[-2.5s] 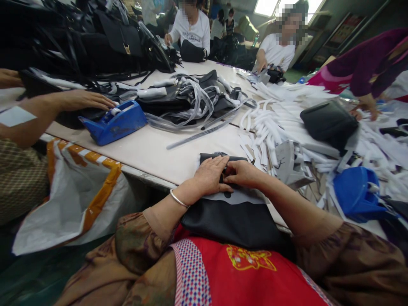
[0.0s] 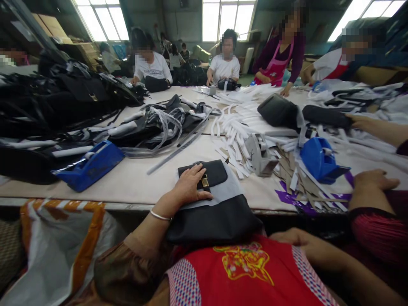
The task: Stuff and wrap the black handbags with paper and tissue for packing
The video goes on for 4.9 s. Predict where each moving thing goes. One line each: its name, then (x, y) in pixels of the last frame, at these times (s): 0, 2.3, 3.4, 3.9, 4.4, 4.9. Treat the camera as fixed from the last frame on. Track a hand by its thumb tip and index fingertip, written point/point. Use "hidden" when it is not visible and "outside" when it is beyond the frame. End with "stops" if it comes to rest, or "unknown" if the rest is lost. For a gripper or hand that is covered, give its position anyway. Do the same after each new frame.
black flap handbag with gold clasp and tissue: (210, 204) (272, 75) hidden (269, 94) stops
left hand: (212, 199)/(206, 170) (229, 123)/(231, 119) unknown
right hand: (282, 252)/(272, 254) (293, 66)/(294, 65) unknown

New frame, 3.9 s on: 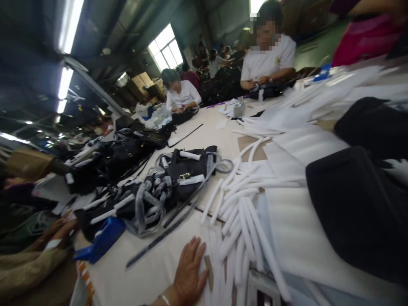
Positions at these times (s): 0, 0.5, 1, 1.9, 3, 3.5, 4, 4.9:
black handbag with gold zipper and wrapped straps: (137, 208) (137, 208) (137, 208) (131, 197) (148, 223) (147, 225) (149, 225) (128, 292)
bunch of black handbags with wrapped straps: (184, 174) (184, 174) (184, 174) (179, 175) (235, 202) (320, 245) stops
left hand: (201, 271)/(204, 246) (200, 288)/(200, 255) (120, 226)/(125, 226) (135, 206)/(135, 204) (149, 231)/(154, 228) (138, 245)/(143, 252) (142, 218)/(145, 221) outside

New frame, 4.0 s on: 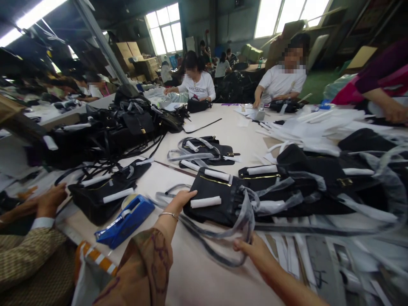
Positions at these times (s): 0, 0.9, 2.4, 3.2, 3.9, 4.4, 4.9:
black handbag with gold zipper and wrapped straps: (215, 197) (219, 254) (254, 288) outside outside (238, 291) outside
left hand: (198, 192)/(197, 197) (225, 283)/(236, 291) (210, 241)/(212, 236) outside outside (226, 209)/(226, 202) (250, 219)/(235, 230)

